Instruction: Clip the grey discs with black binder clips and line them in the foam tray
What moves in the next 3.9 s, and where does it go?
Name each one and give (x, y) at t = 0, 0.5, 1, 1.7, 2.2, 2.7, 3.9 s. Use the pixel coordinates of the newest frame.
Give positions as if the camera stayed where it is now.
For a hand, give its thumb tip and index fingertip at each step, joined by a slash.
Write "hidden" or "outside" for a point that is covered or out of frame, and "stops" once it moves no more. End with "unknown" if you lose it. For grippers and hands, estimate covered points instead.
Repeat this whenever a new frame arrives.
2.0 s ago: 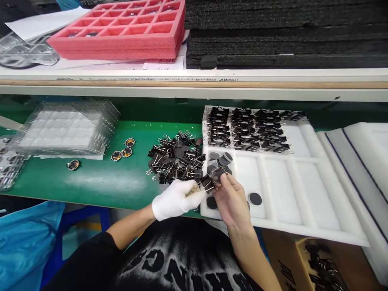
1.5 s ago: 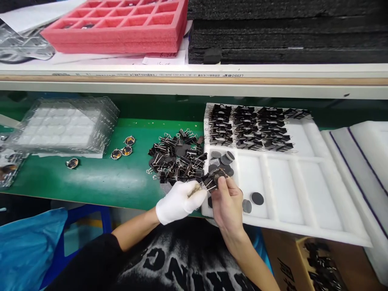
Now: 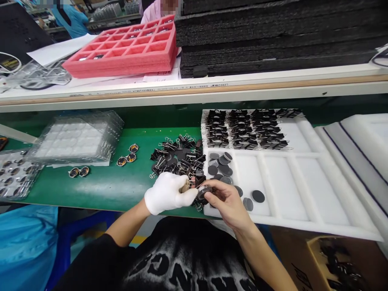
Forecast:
watch case padded with grey discs: (204, 193) (209, 186) (213, 184) (243, 182) (299, 156) (304, 113) (293, 117)
black binder clip: hidden hidden hidden (242, 186) (295, 160) hidden hidden
black binder clip: (193, 187) (198, 193) (202, 186) (223, 181) (273, 157) hidden hidden
left hand: (194, 188)/(181, 192) (185, 196)/(173, 198) (193, 181)/(188, 199) (219, 189)/(221, 191) (191, 185)/(201, 166) (162, 197)/(159, 184) (134, 164)/(123, 153)
right hand: (203, 193)/(199, 188) (205, 189)/(200, 187) (213, 190)/(206, 183) (231, 189)/(228, 172) (278, 160)/(274, 153) (297, 117)/(293, 112) (268, 187)/(263, 176)

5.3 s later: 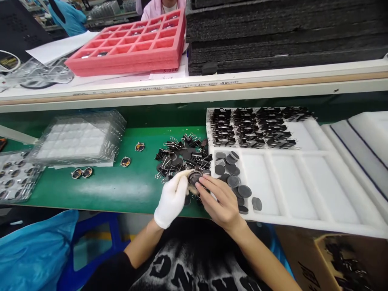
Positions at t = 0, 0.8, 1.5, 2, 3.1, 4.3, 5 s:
round metal watch case: (195, 179) (204, 182) (196, 182) (195, 183) (218, 171) (195, 181) (212, 181)
black binder clip: hidden (167, 160) (190, 184) (191, 186) (215, 179) hidden hidden
black binder clip: hidden hidden hidden hidden (174, 163) (189, 172) (192, 192)
grey disc: (196, 178) (204, 182) (199, 182) (198, 182) (221, 171) (197, 181) (213, 180)
left hand: (186, 177)/(191, 171) (170, 162)/(165, 163) (174, 193)/(178, 189) (187, 196)/(180, 194) (170, 164)/(166, 168) (179, 169)/(182, 165) (187, 195)/(174, 200)
right hand: (203, 192)/(192, 189) (204, 184)/(205, 177) (198, 186)/(198, 177) (199, 185)/(198, 176) (220, 172)/(217, 171) (198, 183)/(199, 175) (211, 183)/(210, 178)

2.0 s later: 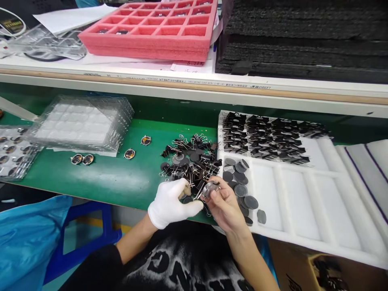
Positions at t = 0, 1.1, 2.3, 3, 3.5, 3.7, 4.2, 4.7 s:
round metal watch case: (210, 190) (239, 179) (216, 189) (234, 190) (244, 205) (244, 207) (259, 196) (346, 163)
black binder clip: (199, 190) (229, 188) hidden hidden (237, 203) (235, 204) (246, 192) (334, 165)
black binder clip: hidden (182, 162) (199, 175) (200, 196) (215, 210) (214, 210) (231, 190) (310, 159)
grey disc: (211, 188) (239, 181) (210, 187) (225, 187) (229, 200) (227, 202) hidden hidden
left hand: (194, 199)/(187, 196) (179, 163)/(173, 166) (190, 171)/(192, 166) (195, 199)/(181, 203) (198, 213)/(183, 210) (201, 215)/(184, 211) (223, 190)/(213, 200) (190, 188)/(202, 173)
right hand: (211, 191)/(210, 181) (238, 182)/(232, 179) (211, 189)/(211, 181) (222, 191)/(222, 184) (222, 209)/(217, 203) (221, 210)/(217, 207) (237, 209)/(253, 174) (313, 163)/(305, 155)

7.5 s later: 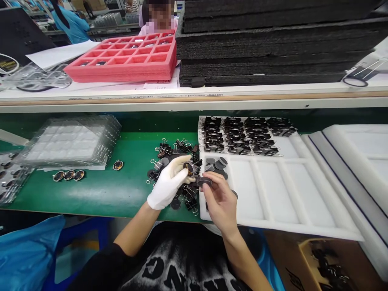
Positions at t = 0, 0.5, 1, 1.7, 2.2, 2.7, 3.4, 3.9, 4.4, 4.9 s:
round metal watch case: (189, 169) (195, 181) (199, 193) (198, 197) (195, 198) (189, 174) (197, 183) (204, 186) (193, 187) (194, 192)
black binder clip: hidden hidden hidden hidden hidden hidden hidden (159, 156) (178, 178) (186, 186)
grey disc: (204, 182) hidden hidden (224, 204) hidden hidden (198, 183) (205, 185) (194, 185) (194, 191)
left hand: (190, 169)/(190, 157) (188, 180)/(191, 168) (192, 186)/(200, 172) (196, 196)/(195, 200) (191, 196)/(184, 195) (187, 176)/(188, 174) (192, 186)/(197, 174) (156, 157)/(146, 166) (173, 183)/(166, 193) (181, 195)/(165, 198)
right hand: (205, 186)/(202, 177) (198, 187)/(198, 178) (207, 196)/(205, 191) (204, 194)/(212, 184) (204, 194)/(199, 193) unknown

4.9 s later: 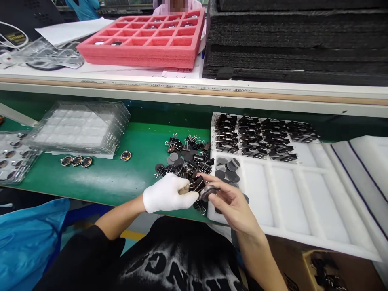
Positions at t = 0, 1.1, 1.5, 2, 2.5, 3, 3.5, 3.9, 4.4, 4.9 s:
round metal watch case: (209, 193) (249, 173) (211, 180) (223, 192) (232, 188) (232, 200) (251, 186) (300, 183) (338, 140) (324, 140)
black binder clip: (198, 185) (237, 178) hidden hidden hidden (231, 198) (240, 181) (262, 178) hidden hidden
black binder clip: hidden (173, 147) (196, 173) (200, 193) (207, 191) (211, 203) (226, 182) (245, 176) hidden hidden
grey disc: (210, 192) (247, 170) (209, 180) (217, 190) (224, 184) (221, 195) hidden hidden hidden hidden
left hand: (193, 194)/(176, 195) (172, 150)/(165, 153) (187, 168)/(182, 181) (199, 197)/(180, 193) (195, 194)/(179, 196) (199, 207)/(183, 202) (220, 181)/(207, 192) (204, 186)/(209, 171) (171, 201)/(170, 187) (172, 198)/(171, 183)
right hand: (209, 193)/(206, 187) (251, 167)/(238, 168) (208, 180)/(202, 172) (213, 192)/(208, 186) (221, 191)/(219, 193) (217, 202)/(216, 204) (233, 198)/(243, 159) (263, 180)/(259, 176) (309, 140)/(311, 140) (308, 145)/(321, 135)

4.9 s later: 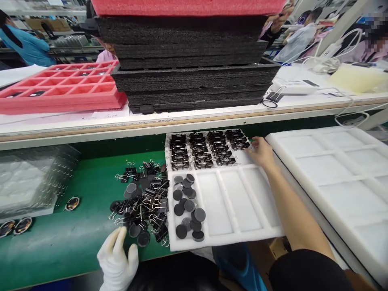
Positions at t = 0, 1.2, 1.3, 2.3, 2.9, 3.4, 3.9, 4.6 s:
round metal watch case: (244, 145) (222, 157) stops
round metal watch case: (73, 204) (92, 207) (87, 207) (137, 211) (140, 221) (146, 233) (159, 211) (161, 215)
grey disc: (199, 214) (196, 214) (196, 216) (175, 219) hidden hidden (177, 219) (166, 213)
left hand: (132, 242)/(124, 225) (102, 202)/(97, 198) (99, 201)/(95, 198) (136, 205)/(141, 191) (135, 220)/(141, 202) (136, 233)/(139, 205) (156, 216)/(158, 205) (152, 210)/(151, 222)
right hand: (243, 148)/(248, 139) (197, 220)/(192, 209) (195, 221)/(192, 211) (171, 209)/(171, 218) (157, 219)/(143, 218) (162, 226)/(148, 234) (160, 212)/(168, 218) (163, 219)/(169, 202)

